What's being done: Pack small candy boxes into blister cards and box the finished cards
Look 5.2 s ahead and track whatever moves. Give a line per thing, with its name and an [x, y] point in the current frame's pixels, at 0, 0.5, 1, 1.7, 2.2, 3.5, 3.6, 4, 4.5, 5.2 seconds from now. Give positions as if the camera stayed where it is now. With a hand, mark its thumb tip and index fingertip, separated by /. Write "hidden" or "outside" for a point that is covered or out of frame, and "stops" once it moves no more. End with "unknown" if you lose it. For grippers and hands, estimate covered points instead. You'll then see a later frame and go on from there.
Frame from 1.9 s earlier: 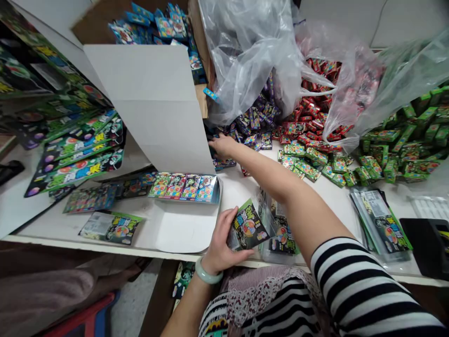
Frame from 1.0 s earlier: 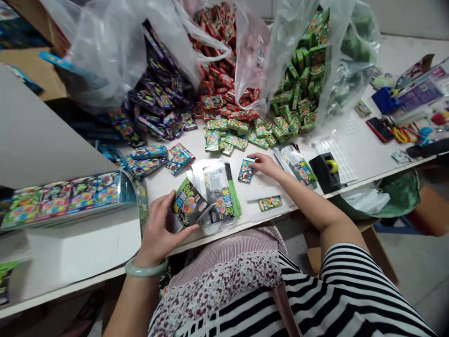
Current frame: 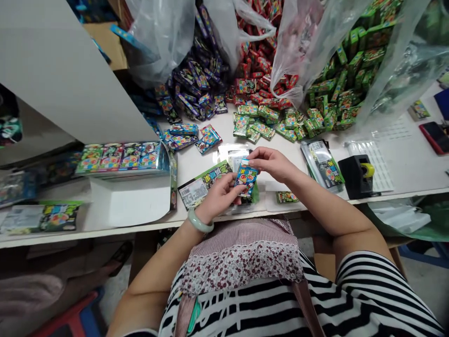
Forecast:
black and green printed card sleeve: [203, 184] [203, 184] [203, 184] [218, 180] [217, 183] [234, 206] [236, 206] [232, 202] [235, 202] [228, 207]
blue candy boxes: [246, 178] [243, 179] [243, 179] [253, 170] [245, 178] [227, 184] [229, 185] hidden hidden hidden
left hand: [250, 185]/[246, 180] [245, 183]/[241, 182] [243, 184]/[239, 181] [220, 199]/[209, 166] [217, 198]/[211, 168] [229, 202]/[216, 181] [229, 201]/[218, 181] [225, 197]/[216, 180] [218, 180]/[212, 172] [222, 184]/[215, 186]
right hand: [246, 165]/[249, 162] [245, 184]/[243, 169] [243, 194]/[236, 165] [256, 183]/[246, 155] [252, 187]/[234, 170] [245, 190]/[235, 185] [244, 191]/[235, 188] [241, 188]/[247, 174] [240, 176]/[239, 170] [233, 179]/[237, 182]

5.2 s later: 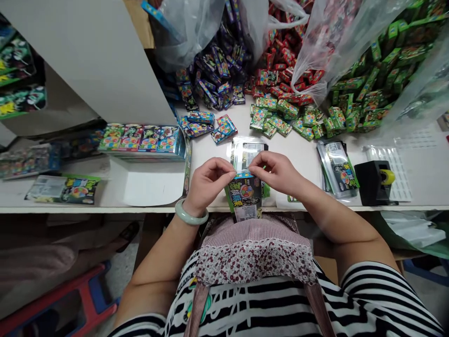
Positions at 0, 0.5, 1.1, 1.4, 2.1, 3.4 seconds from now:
black and green printed card sleeve: [245, 197] [245, 197] [251, 191] [250, 191] [250, 189] [254, 191]
white sticker strip: hidden hidden [292, 181] [292, 181] [294, 182] [294, 167]
left hand: [238, 174]/[231, 176] [238, 178]/[237, 174] [232, 171]/[227, 168] [229, 171]/[225, 168] [228, 174]/[225, 169] [235, 172]/[232, 169]
right hand: [250, 170]/[253, 173] [252, 179]/[251, 178] [299, 179]/[291, 173] [295, 174]/[292, 171] [305, 191]/[301, 182] [312, 161]/[312, 163]

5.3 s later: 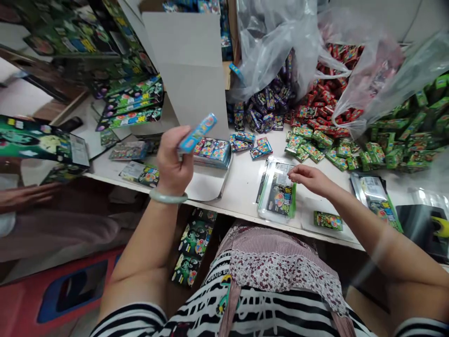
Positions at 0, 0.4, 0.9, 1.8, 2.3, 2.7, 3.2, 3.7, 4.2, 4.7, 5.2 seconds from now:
black and green printed card sleeve: [197, 134] [198, 145] stops
black and green printed card sleeve: [280, 191] [280, 191] [279, 194] [279, 172] [234, 165] [246, 167] [252, 172] [259, 171] [264, 176] [265, 185] [271, 202]
left hand: [196, 150]/[190, 134] [220, 163]/[217, 144] [275, 196]/[269, 181] [267, 177]/[273, 164] [233, 163]/[225, 153] [245, 165]/[240, 159] [248, 164]/[246, 158] [257, 167]/[249, 160] [259, 170]/[256, 162] [255, 171]/[254, 164] [261, 184]/[260, 167]
right hand: [289, 176]/[289, 177] [291, 176]/[287, 174] [279, 180]/[280, 166] [279, 166]/[278, 167] outside outside outside unknown

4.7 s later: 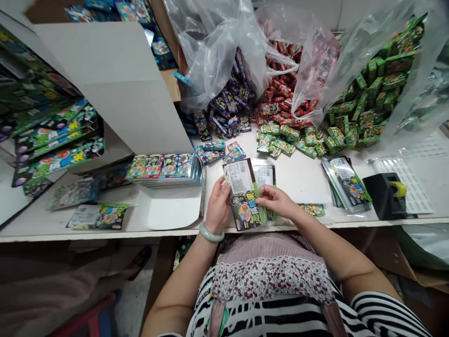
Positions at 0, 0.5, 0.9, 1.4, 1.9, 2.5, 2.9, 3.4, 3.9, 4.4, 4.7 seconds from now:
black and green printed card sleeve: [243, 194] [251, 210] [249, 220] [244, 226] [242, 228] [253, 221] [247, 217] [246, 216] [249, 216] [254, 218] [250, 224]
white sticker strip: hidden hidden hidden hidden hidden hidden hidden [299, 187] [292, 181] [302, 195] [302, 195]
left hand: [229, 182]/[226, 174] [238, 194]/[233, 177] [233, 191]/[233, 189] [234, 195]/[230, 192] [228, 209]/[231, 206] [240, 197]/[240, 195] [234, 195]/[232, 195] [233, 196]/[230, 194] [234, 195]/[233, 193] [242, 195]/[240, 191] [239, 195]/[240, 196]
right hand: [252, 202]/[257, 199] [265, 189]/[266, 175] [259, 190]/[262, 188] [247, 196]/[252, 192] [248, 208]/[250, 205] [251, 197]/[250, 193] [282, 202]/[281, 195] [310, 185]/[303, 181] [298, 180]/[296, 177] [300, 165]/[304, 167] [247, 193]/[250, 193]

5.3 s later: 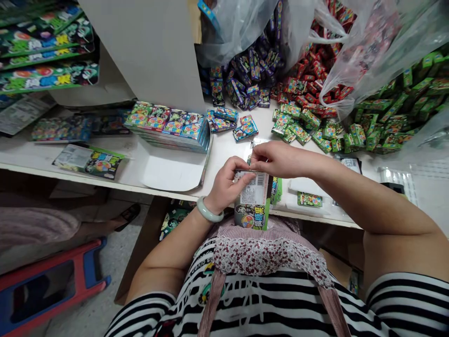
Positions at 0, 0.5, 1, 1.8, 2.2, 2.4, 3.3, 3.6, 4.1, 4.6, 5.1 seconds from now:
black and green printed card sleeve: [253, 199] [256, 195] [246, 174] [251, 174] [253, 174] [261, 173] [255, 171] [255, 171] [255, 171] [255, 171] [258, 177]
green candy boxes: hidden hidden [299, 137] [307, 153] [305, 153] [306, 154] [273, 176] [271, 177] [269, 180] [267, 177] [297, 162]
left hand: [252, 173]/[248, 169] [245, 175]/[245, 165] [220, 151]/[212, 147] unknown
right hand: [252, 166]/[255, 168] [263, 162]/[258, 162] [302, 148]/[302, 142] [301, 164]/[305, 142] [301, 165]/[305, 139] [301, 165]/[304, 139] [279, 161]/[280, 163] [279, 159]/[280, 162] [280, 166]/[278, 167] [264, 192]/[268, 162] [291, 181]/[296, 151]

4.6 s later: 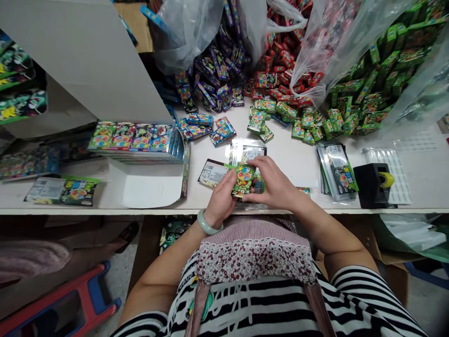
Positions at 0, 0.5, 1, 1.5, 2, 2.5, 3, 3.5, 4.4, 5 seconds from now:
black and green printed card sleeve: [224, 176] [236, 181] [229, 176] [227, 176] [232, 177] [234, 182] [238, 175] [224, 172] [234, 171] [239, 170]
green candy boxes: [243, 180] [273, 159] [268, 173] [267, 176] [264, 175] [262, 179] hidden hidden hidden hidden
red candy boxes: hidden hidden hidden hidden hidden hidden hidden [265, 83] [287, 150] [267, 165]
left hand: [237, 170]/[245, 170] [234, 196]/[231, 158] [233, 193]/[231, 158] [231, 195]/[227, 157] [236, 196]/[232, 158] [236, 199]/[236, 164] [239, 191]/[233, 158] [229, 187]/[220, 153] [236, 188]/[229, 154] [242, 188]/[235, 152]
right hand: [243, 195]/[242, 165] [270, 180]/[270, 148] [271, 190]/[263, 161] [270, 193]/[258, 164] [268, 190]/[256, 165] [265, 194]/[253, 163] [254, 186]/[247, 165] [264, 82]/[269, 73] [288, 162]/[284, 141] [267, 178]/[258, 150]

